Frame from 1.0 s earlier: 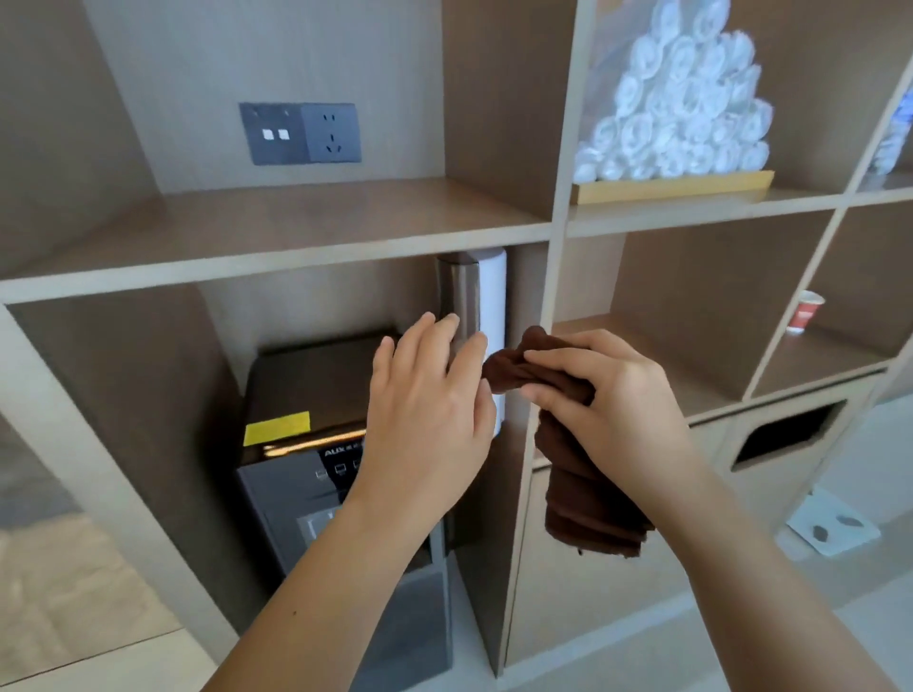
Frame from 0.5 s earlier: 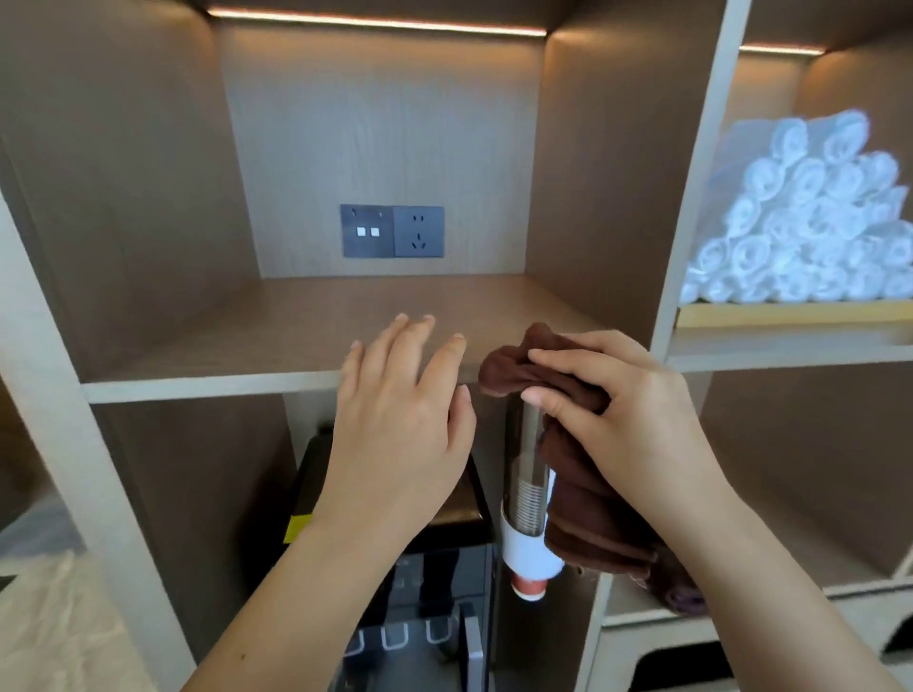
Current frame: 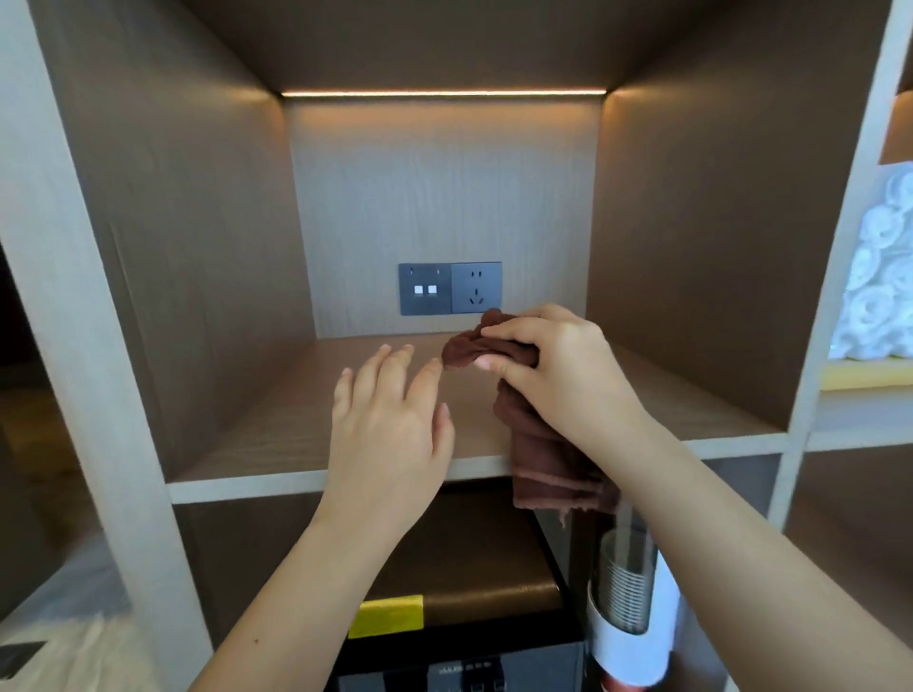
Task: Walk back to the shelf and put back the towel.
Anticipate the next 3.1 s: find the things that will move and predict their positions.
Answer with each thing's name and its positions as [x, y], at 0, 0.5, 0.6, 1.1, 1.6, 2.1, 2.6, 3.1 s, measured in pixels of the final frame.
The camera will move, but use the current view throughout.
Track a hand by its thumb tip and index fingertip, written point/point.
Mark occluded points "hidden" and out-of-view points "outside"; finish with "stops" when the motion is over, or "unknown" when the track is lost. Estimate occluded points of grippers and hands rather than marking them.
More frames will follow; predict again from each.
brown towel: [539, 421] [485, 427] [487, 429] [492, 433] [470, 420] [445, 402] [403, 383] [367, 379]
left hand: [434, 415]/[428, 372] [414, 393]/[405, 359] [420, 392]/[411, 360] [411, 402]/[404, 372] [407, 423]/[401, 390] [396, 404]/[396, 362] [346, 392]/[349, 349] [335, 396]/[333, 348]
right hand: [478, 363]/[478, 328] [418, 382]/[426, 345] [419, 391]/[422, 347] [426, 402]/[430, 352] [434, 437]/[432, 376] [421, 423]/[417, 384] [375, 413]/[381, 376] [344, 399]/[353, 367]

